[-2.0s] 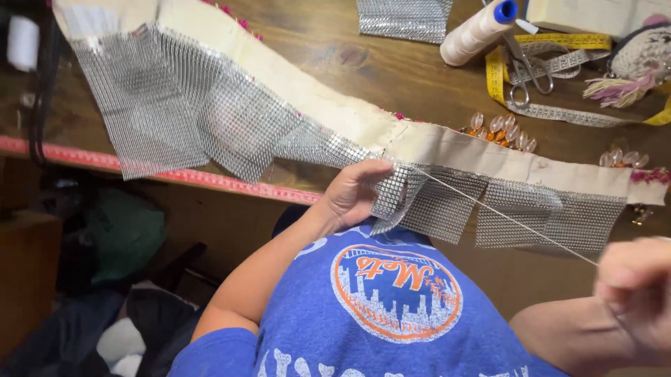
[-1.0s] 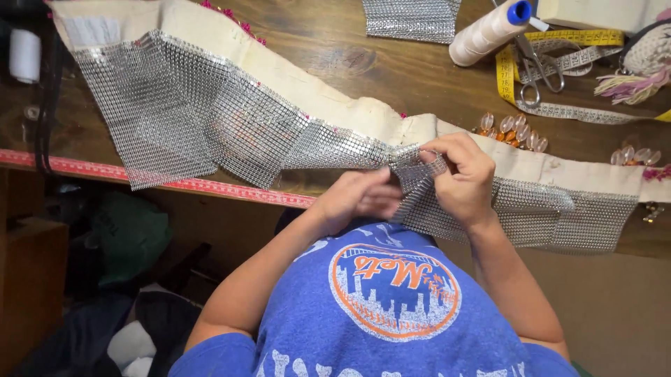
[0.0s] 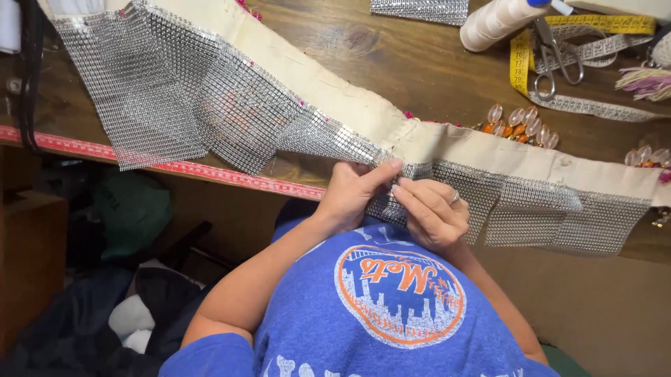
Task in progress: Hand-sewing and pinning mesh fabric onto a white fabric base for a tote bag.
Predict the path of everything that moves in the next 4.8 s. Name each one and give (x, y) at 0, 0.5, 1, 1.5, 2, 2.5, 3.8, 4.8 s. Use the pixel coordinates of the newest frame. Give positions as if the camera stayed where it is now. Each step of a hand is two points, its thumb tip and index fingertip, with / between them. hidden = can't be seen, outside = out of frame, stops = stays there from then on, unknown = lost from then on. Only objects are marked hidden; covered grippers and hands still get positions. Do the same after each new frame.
sewing needle with white thread: (395, 184) (500, 241) (480, 189) (411, 151) (407, 142) (427, 161) hidden (428, 164)
left hand: (401, 160)/(391, 162) (401, 162)/(364, 175) (403, 161)/(369, 178) (399, 163)/(398, 164) (408, 156)/(402, 154) (406, 154)/(397, 142) (401, 152)/(388, 161) (404, 143)/(399, 138)
right hand: (404, 198)/(391, 191) (550, 268)/(564, 223) (487, 190)/(489, 187) (414, 154)/(415, 145) (414, 151)/(417, 145) (434, 159)/(437, 164) unknown

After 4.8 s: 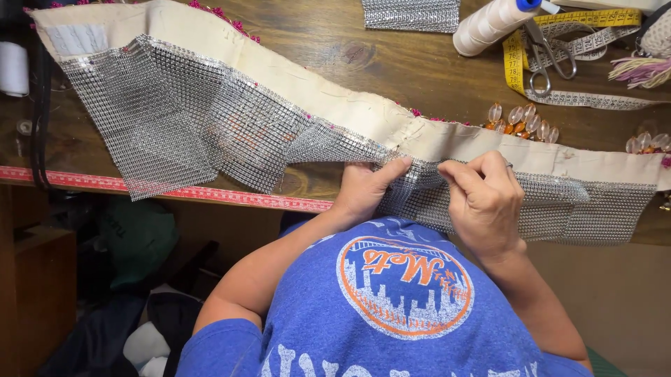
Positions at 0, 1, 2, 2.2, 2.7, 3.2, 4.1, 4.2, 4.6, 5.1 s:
sewing needle with white thread: (436, 167) (432, 164) (409, 162) (405, 161) (404, 153) (388, 147) (546, 160) (561, 184) (644, 203) (504, 169)
left hand: (410, 148)/(405, 144) (410, 165)/(401, 154) (417, 170)/(413, 162) (400, 174)/(401, 164) (389, 180)/(392, 177) (392, 163)/(394, 164) (418, 170)/(391, 180) (415, 169)/(387, 179) (414, 168)/(379, 182) (399, 157)/(373, 185)
right hand: (446, 166)/(443, 172) (438, 164)/(439, 161) (412, 163)/(412, 159) (415, 158)/(414, 159) (419, 156)/(418, 165) (390, 148)/(398, 149) (545, 156)/(552, 152) (561, 183)/(567, 175) (654, 208)/(650, 196) unknown

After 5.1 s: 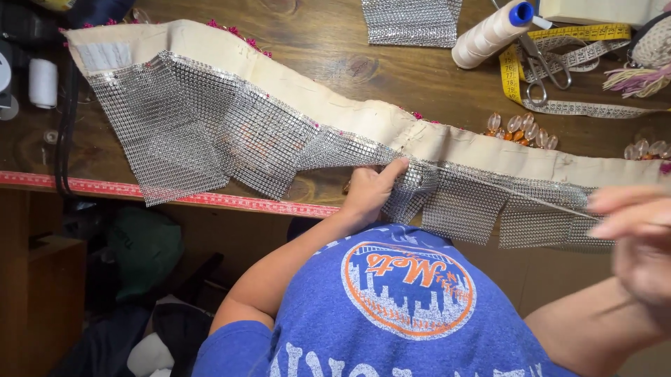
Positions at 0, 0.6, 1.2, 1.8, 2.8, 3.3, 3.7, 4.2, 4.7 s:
sewing needle with white thread: (511, 167) (435, 154) (441, 164) (432, 167) (434, 171) (437, 170) (437, 170) (435, 169) (441, 164)
left hand: (407, 162)/(382, 189) (419, 160)/(414, 166) (416, 165)/(412, 155) (414, 171)/(408, 164) (411, 179)/(410, 179) (415, 172)/(413, 167) (414, 167)/(411, 166) (416, 168)/(411, 165) (420, 171)/(415, 162)

